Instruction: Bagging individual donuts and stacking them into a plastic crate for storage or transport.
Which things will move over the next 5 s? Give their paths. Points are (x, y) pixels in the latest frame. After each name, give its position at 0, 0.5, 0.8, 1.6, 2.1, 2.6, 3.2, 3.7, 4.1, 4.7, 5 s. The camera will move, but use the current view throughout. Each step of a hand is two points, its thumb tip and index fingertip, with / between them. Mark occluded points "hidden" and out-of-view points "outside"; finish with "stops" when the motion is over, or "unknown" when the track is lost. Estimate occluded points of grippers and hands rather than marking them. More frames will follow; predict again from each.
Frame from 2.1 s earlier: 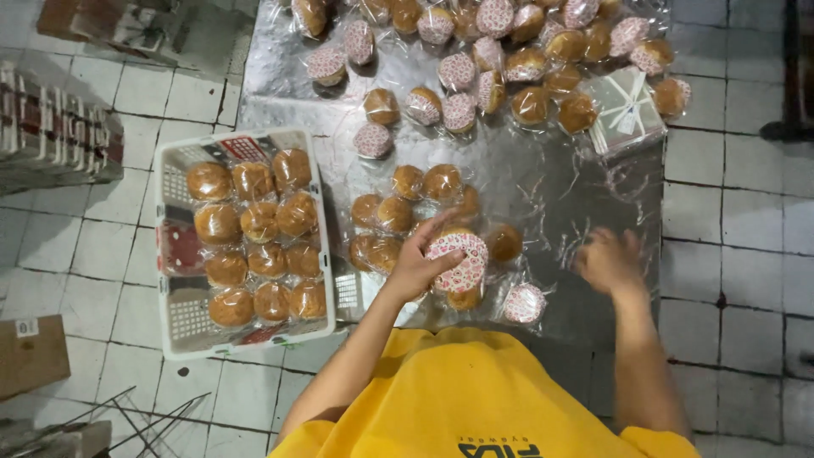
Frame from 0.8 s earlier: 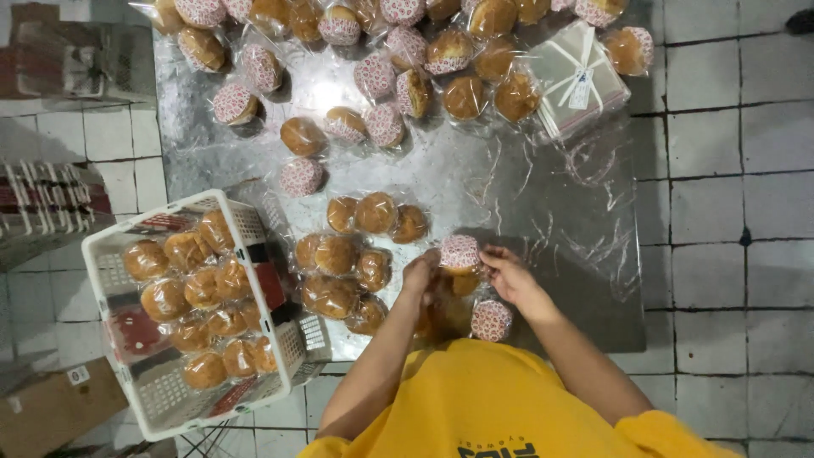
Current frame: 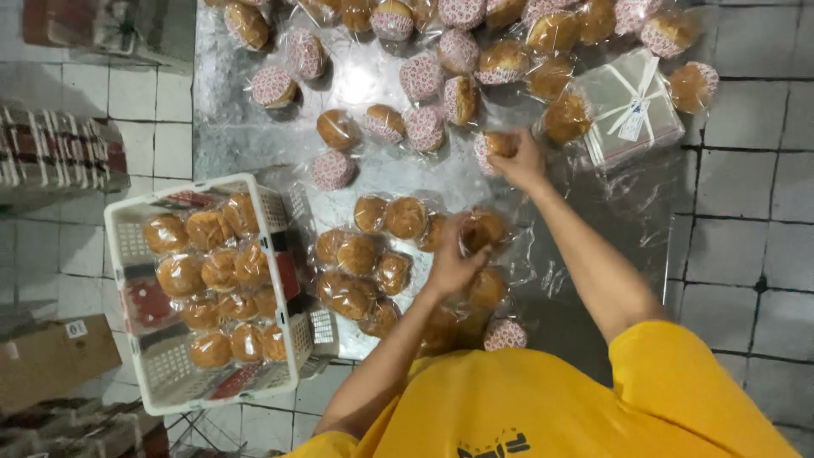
bagged golden bun in pink patterned liner: (496, 150) (438, 294) (407, 355) (389, 342) (467, 342) (491, 243) (470, 223) (434, 262) (407, 291) (389, 292) (389, 292)
bagged golden bun in pink patterned liner: (567, 117) (567, 117) (567, 117) (567, 117) (567, 117) (567, 117) (564, 116) (481, 228) (465, 232) stops
bagged golden bun in pink patterned liner: hidden hidden hidden hidden hidden hidden hidden hidden hidden (389, 182) (395, 166)
left hand: (492, 252)/(472, 216) (444, 320)/(430, 262) (411, 380)/(396, 295) (389, 337)/(382, 292) (461, 303)/(464, 283) (472, 242)/(467, 238) (484, 257)/(474, 221) (454, 225)/(465, 215) (410, 298)/(400, 277) (358, 338)/(359, 306) (345, 280)/(341, 244)
right hand: (491, 160)/(505, 139) (453, 310)/(461, 275) (399, 305)/(399, 300) (534, 323)/(525, 304) (474, 353)/(484, 304) (513, 248)/(525, 250) (541, 150)/(558, 115) (469, 261)/(487, 194) (416, 272)/(416, 250) (382, 201)/(393, 159) (396, 174)/(410, 147)

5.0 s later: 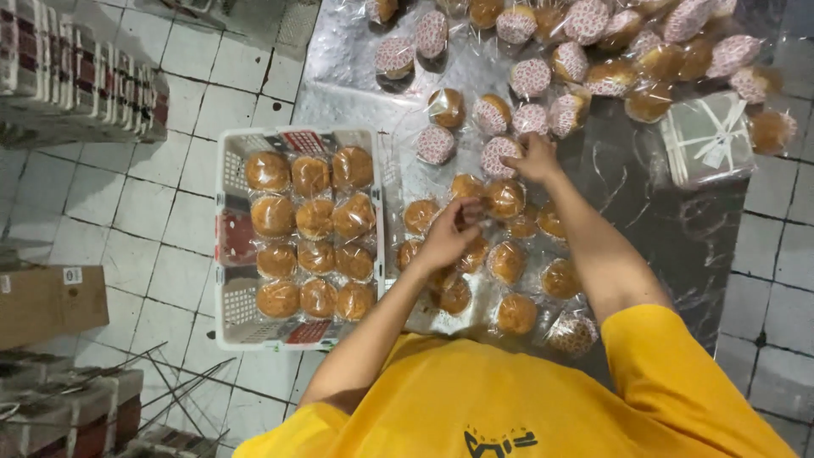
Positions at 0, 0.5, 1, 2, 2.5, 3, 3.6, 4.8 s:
bagged golden bun in pink patterned liner: (501, 156) (510, 135) (548, 270) (605, 327) (636, 334) (625, 273) (658, 313) (440, 323)
left hand: (485, 238)/(482, 206) (492, 276)/(485, 240) (558, 309)/(534, 264) (613, 344)/(601, 260) (650, 356)/(631, 254) (663, 308)/(628, 241) (669, 248)/(666, 246) (411, 335)/(420, 316)
right hand: (502, 163)/(518, 142) (510, 150)/(522, 135) (559, 305)/(575, 252) (676, 295)/(681, 279) (681, 231)/(685, 231) (657, 309)/(672, 267) (707, 302)/(698, 272) (502, 237)/(497, 193)

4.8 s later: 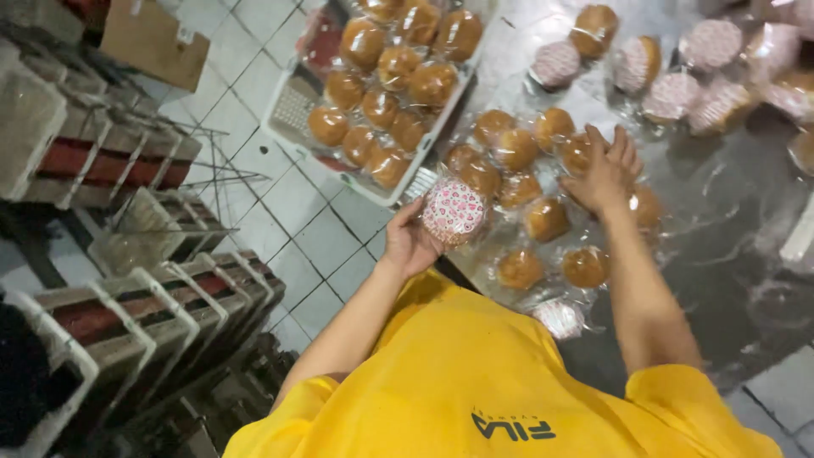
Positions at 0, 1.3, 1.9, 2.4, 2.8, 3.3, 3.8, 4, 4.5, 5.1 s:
bagged golden bun in pink patterned liner: (454, 210) (331, 81) (329, 73) stops
bagged golden bun: (580, 153) (373, 98) stops
bagged golden bun: (516, 148) (495, 132) (383, 125) (403, 131) (403, 131) (403, 131) (403, 131) (403, 131) (403, 131) (408, 126)
bagged golden bun: (492, 127) (492, 127) (492, 127) (491, 118) (498, 119) (368, 125) (318, 115) (307, 109) (311, 115) (311, 115)
bagged golden bun: (553, 127) (553, 127) (553, 127) (553, 127) (553, 127) (555, 113) (340, 128) (349, 134) (354, 142) (354, 140)
left hand: (422, 195)/(441, 187) (339, 117)/(366, 77) (364, 125)/(386, 91) (383, 127)/(408, 105) (450, 135)/(450, 91) (367, 124)/(355, 83) (320, 117)/(321, 91) (338, 137)/(341, 115) (364, 162)/(377, 132) (400, 143)/(420, 111)
right hand: (563, 182)/(589, 134) (461, 122)/(487, 104) (375, 143)/(388, 101) (454, 106)/(469, 94) (472, 119)/(509, 88) (538, 113)/(560, 99) (314, 128)/(350, 110) (331, 149)/(351, 127) (457, 180)/(481, 149) (435, 167)/(477, 145)

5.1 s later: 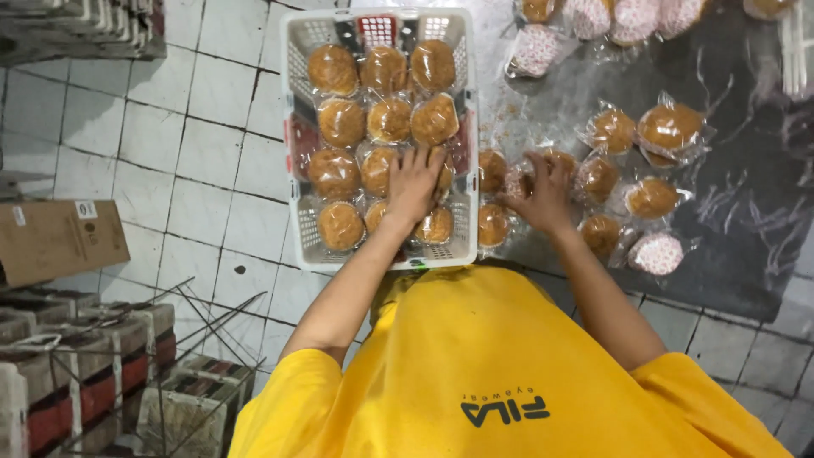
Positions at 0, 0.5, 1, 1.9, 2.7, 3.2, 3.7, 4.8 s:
bagged golden bun: (519, 181) (535, 191) (542, 174) (425, 219) (434, 215) stops
bagged golden bun: (557, 165) (557, 165) (557, 165) (557, 165) (520, 155) (358, 89) (351, 71) (377, 78)
bagged golden bun: (491, 170) (491, 170) (491, 170) (491, 170) (492, 167) (492, 165) (402, 72) (428, 82)
bagged golden bun in pink patterned liner: (533, 51) (533, 51) (533, 51) (533, 51) (533, 51) (533, 51) (533, 51) (603, 139)
left hand: (436, 195)/(442, 156) (516, 236)/(526, 220) (520, 235)/(519, 224) (423, 224)/(430, 187) (507, 190)/(465, 159) (362, 92)/(320, 77) (363, 120)/(363, 74) (614, 178)/(603, 116)
right hand: (494, 199)/(519, 155) (532, 190)/(556, 174) (530, 177)/(556, 159) (427, 235)/(435, 211) (514, 171)/(535, 124) (484, 182)/(487, 147) (401, 114)/(393, 45) (658, 157)/(672, 97)

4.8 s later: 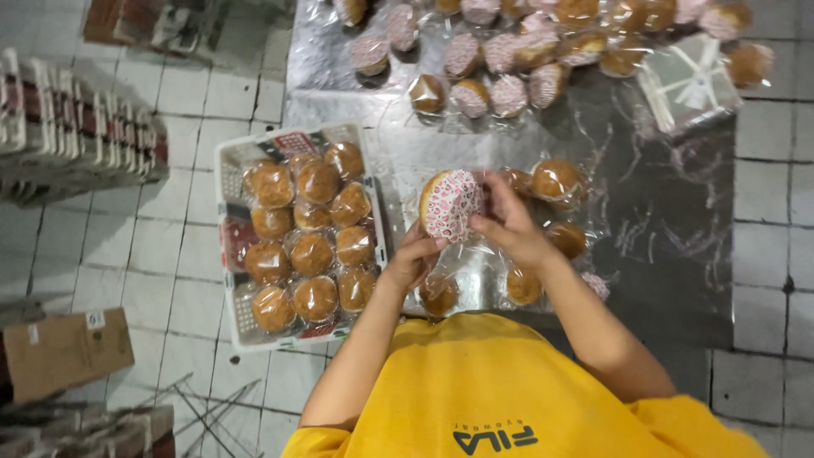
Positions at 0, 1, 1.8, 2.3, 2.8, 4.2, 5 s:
bagged golden bun in pink patterned liner: (509, 230) (509, 230) (509, 230) (509, 230) (509, 230) (509, 230) (421, 227)
bagged golden bun in pink patterned liner: (452, 206) (445, 247) (445, 268) (475, 293) (439, 280) (287, 249) (277, 217)
left hand: (449, 239)/(439, 190) (385, 226)/(419, 216) (448, 288)/(439, 205) (470, 311)/(450, 208) (434, 285)/(429, 234) (253, 244)/(255, 244) (329, 249)/(314, 214)
right hand: (466, 220)/(476, 170) (472, 247)/(465, 242) (469, 266)/(464, 231) (467, 212)/(468, 212) (574, 221)/(570, 208) (317, 257)/(327, 244) (406, 234)/(416, 206)

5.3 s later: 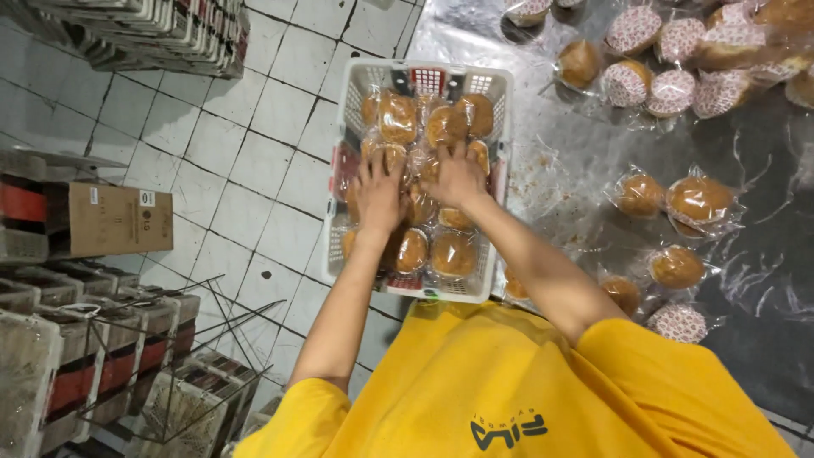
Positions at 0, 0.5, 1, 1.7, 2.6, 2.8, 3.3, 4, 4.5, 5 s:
bagged golden bun in pink patterned liner: (691, 226) (691, 226) (691, 226) (691, 226) (737, 220) (726, 206) (487, 247) (554, 230) stops
bagged golden bun in pink patterned liner: (443, 170) (441, 170) (441, 170) (441, 170) (441, 170) (441, 170) (441, 170) (441, 170) (441, 170) (425, 176)
bagged golden bun in pink patterned liner: (701, 201) (701, 201) (701, 201) (630, 216) (445, 219) (440, 222) (440, 222) (438, 219) (431, 222) (431, 222)
bagged golden bun: (640, 195) (640, 195) (569, 214) (392, 210) (396, 219) (396, 219) (396, 219) (380, 220) (376, 224) (371, 228)
left hand: (409, 203)/(405, 164) (456, 169)/(456, 142) (603, 221)/(566, 197) (396, 207)/(375, 182) (502, 237)/(500, 230) (587, 255)/(568, 252) (451, 237)/(470, 231) (434, 246)/(427, 207) (405, 185)/(390, 147) (388, 173)/(409, 174)
right hand: (416, 187)/(437, 154) (513, 165)/(515, 142) (594, 235)/(613, 188) (612, 213)/(639, 195) (683, 215)/(719, 196) (696, 211)/(729, 194) (638, 256)/(672, 230) (558, 229)/(566, 222) (444, 198)/(444, 170) (422, 191)/(416, 173)

